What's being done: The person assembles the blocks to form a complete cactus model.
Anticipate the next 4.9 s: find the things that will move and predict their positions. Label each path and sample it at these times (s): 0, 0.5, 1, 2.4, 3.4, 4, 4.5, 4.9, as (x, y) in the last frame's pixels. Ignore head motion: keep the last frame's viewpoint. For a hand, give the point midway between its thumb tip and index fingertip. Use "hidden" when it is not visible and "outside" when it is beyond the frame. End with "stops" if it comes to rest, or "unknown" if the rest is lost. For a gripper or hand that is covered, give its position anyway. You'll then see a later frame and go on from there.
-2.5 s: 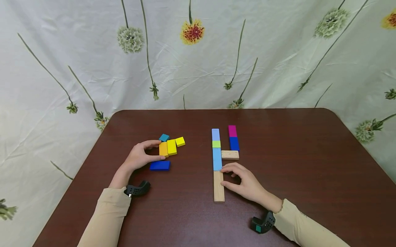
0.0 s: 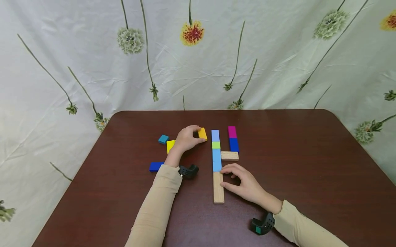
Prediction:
orange rectangular block: (202, 134) (202, 128) (205, 126) (213, 122) stops
left hand: (195, 133) (196, 132) (198, 129) (204, 124) (205, 125) (205, 125) (205, 126) (201, 122)

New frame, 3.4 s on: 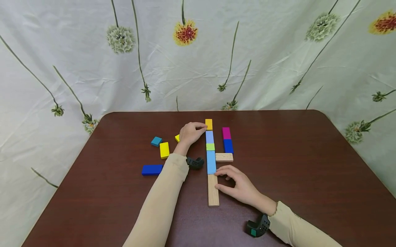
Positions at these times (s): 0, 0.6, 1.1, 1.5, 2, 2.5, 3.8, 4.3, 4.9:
small yellow square block: (178, 139) (178, 139) (178, 139) (178, 139) (178, 139) (178, 139) (198, 122) (202, 123) (203, 119)
left hand: (199, 126) (199, 127) (199, 127) (195, 123) (183, 118) (172, 131) (187, 121) (189, 122) (189, 118)

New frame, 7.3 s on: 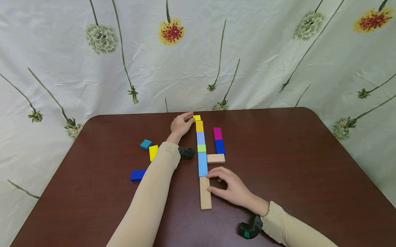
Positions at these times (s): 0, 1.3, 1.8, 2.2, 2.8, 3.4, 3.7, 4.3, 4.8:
left hand: (186, 115) (188, 115) (186, 116) (184, 121) (187, 138) (168, 137) (151, 138) (145, 147) (147, 151)

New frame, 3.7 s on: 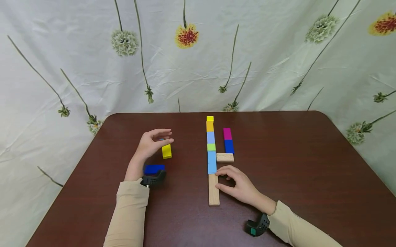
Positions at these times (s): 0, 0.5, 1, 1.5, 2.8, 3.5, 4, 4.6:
yellow rectangular block: (166, 151) (166, 151) (168, 149) (172, 149) (192, 136) (195, 136) stops
left hand: (164, 135) (159, 144) (160, 147) (166, 147) (186, 133) stops

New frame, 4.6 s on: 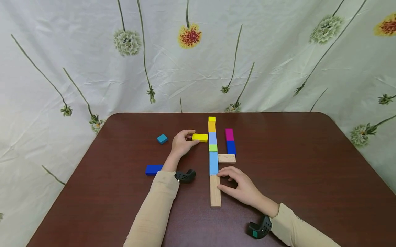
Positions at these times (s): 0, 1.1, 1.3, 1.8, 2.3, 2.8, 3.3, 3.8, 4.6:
dark blue rectangular block: (155, 169) (155, 169) (155, 169) (155, 169) (155, 169) (155, 169) (155, 169) (157, 169) (164, 160)
left hand: (189, 136) (190, 136) (190, 135) (180, 140) (167, 149) (157, 159) (153, 163) (151, 164) (157, 159)

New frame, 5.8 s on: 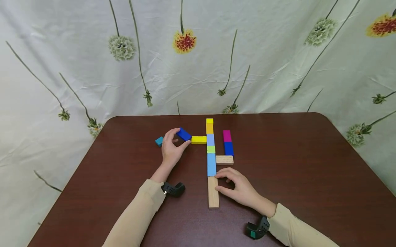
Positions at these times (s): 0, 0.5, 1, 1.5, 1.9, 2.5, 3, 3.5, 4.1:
dark blue rectangular block: (184, 134) (185, 133) (187, 134) (188, 133) (189, 133) (192, 133) stops

